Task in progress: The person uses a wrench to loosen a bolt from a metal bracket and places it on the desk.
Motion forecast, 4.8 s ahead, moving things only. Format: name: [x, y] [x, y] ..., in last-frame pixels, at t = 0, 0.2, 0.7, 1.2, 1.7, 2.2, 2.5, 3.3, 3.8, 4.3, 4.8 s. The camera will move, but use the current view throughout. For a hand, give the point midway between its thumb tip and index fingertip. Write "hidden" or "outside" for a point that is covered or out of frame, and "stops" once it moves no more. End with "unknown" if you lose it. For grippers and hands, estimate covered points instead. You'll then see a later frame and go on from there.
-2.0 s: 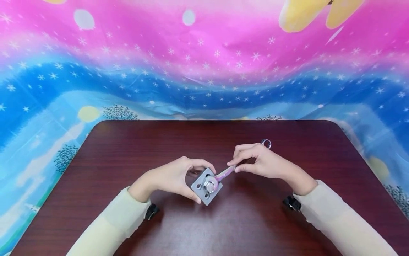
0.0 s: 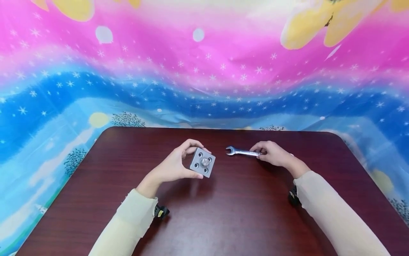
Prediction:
square gray metal bracket: [203, 162] [203, 160] [204, 159] [216, 165] [219, 166] [220, 167] [216, 166] [215, 165] stops
silver hex bolt: [205, 162] [206, 160] [206, 158] [211, 170] [215, 169] [213, 171] [209, 169] stops
left hand: [205, 163] [205, 160] [207, 158] [222, 163] [225, 163] [224, 167] [221, 166] [220, 165] stops
right hand: [257, 154] [254, 154] [249, 152] [237, 160] [229, 166] [226, 166] [222, 167] [221, 166] stops

